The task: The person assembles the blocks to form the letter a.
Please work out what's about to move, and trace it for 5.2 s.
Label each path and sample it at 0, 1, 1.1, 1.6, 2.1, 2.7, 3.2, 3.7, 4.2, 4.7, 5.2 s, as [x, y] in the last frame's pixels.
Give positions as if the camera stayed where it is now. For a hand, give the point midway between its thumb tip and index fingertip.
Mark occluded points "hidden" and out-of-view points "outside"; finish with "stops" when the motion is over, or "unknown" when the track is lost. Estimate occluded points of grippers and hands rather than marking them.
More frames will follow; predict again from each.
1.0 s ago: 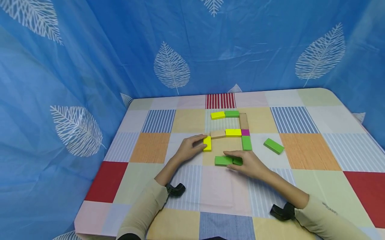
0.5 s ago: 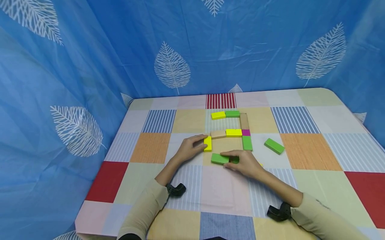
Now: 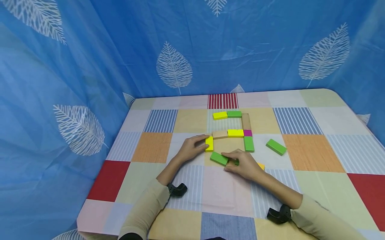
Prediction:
right hand: [224, 161] [222, 162] [222, 161] [221, 162] [221, 162] [233, 161] [245, 163] [239, 163] [238, 164] [237, 164] [252, 160]

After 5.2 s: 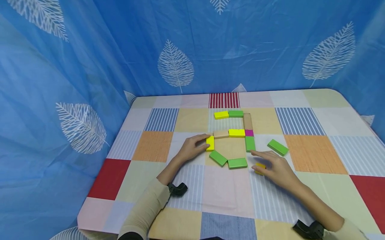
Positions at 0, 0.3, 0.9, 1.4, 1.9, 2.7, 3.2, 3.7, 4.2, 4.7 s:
small orange square block: [260, 168] [260, 168] [260, 163] [253, 158] stops
right hand: [254, 161] [263, 167] [264, 166] [257, 159] [258, 159] [257, 158] [257, 158] [257, 157] [257, 158] [265, 153]

